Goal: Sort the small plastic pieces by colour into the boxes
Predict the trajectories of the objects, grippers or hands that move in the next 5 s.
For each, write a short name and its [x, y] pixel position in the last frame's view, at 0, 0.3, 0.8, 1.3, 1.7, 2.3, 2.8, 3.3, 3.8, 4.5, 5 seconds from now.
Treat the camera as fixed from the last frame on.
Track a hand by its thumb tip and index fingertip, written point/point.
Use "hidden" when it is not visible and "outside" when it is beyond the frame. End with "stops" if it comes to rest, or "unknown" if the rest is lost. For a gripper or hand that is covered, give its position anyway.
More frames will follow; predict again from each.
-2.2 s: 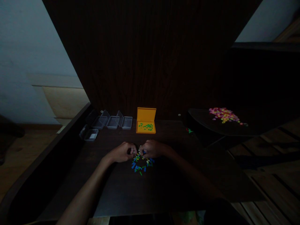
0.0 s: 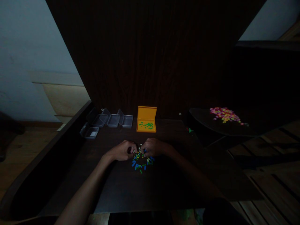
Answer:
small green plastic pieces: hidden hidden hidden [135, 153] [135, 153] [135, 153] [136, 151] [139, 130] [142, 126] hidden hidden
left hand: [132, 155]/[136, 154] [132, 155]/[136, 154] [132, 155]/[136, 154] [132, 154]/[136, 154] [132, 154]/[136, 154] [132, 154]/[136, 155] [134, 153]/[137, 153] [139, 131]/[140, 132] [140, 128]/[142, 128] [132, 136]/[134, 136] [129, 136]/[131, 135]

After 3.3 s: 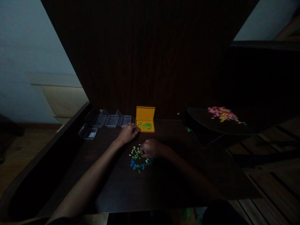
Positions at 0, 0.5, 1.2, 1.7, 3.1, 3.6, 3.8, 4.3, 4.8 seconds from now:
small green plastic pieces: [142, 153] [141, 153] [142, 154] [141, 154] [142, 155] [141, 155] [141, 155] [141, 155] [147, 127]
left hand: [137, 131]/[139, 132] [138, 128]/[141, 129] [130, 136]/[133, 136] stops
right hand: [144, 157]/[143, 156] [142, 157]/[143, 157] [144, 156]/[144, 158] [143, 159]/[143, 156] [142, 157]/[142, 155] [141, 157]/[141, 156] [141, 157]/[141, 156] [141, 154]/[142, 155] [149, 128]/[148, 129]

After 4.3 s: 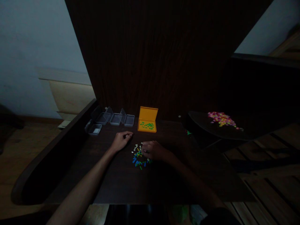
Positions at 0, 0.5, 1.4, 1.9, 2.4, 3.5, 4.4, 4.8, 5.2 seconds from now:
small green plastic pieces: [142, 153] [149, 127] [148, 126] [147, 127] hidden hidden hidden hidden hidden
small green plastic piece: hidden hidden hidden hidden hidden [142, 153] [142, 153] [147, 135] [144, 126]
left hand: [131, 135]/[133, 134] [132, 135]/[133, 135] [132, 135]/[133, 135] [131, 135]/[133, 135] [134, 140]/[135, 140] [133, 154]/[138, 155] [133, 154]/[138, 156] stops
right hand: [143, 152]/[144, 153] [151, 128]/[150, 129] [150, 129]/[146, 128] [150, 128]/[146, 128] [146, 140]/[143, 139] [144, 156]/[142, 155] [145, 154]/[143, 154] [148, 136]/[146, 136] [144, 127]/[143, 127]

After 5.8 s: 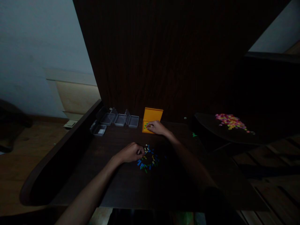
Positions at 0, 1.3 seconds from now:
small green plastic piece: [143, 153] [142, 142]
left hand: [141, 155]/[144, 158] [142, 141]/[142, 142]
right hand: [148, 128]/[146, 128] [143, 143]/[141, 141]

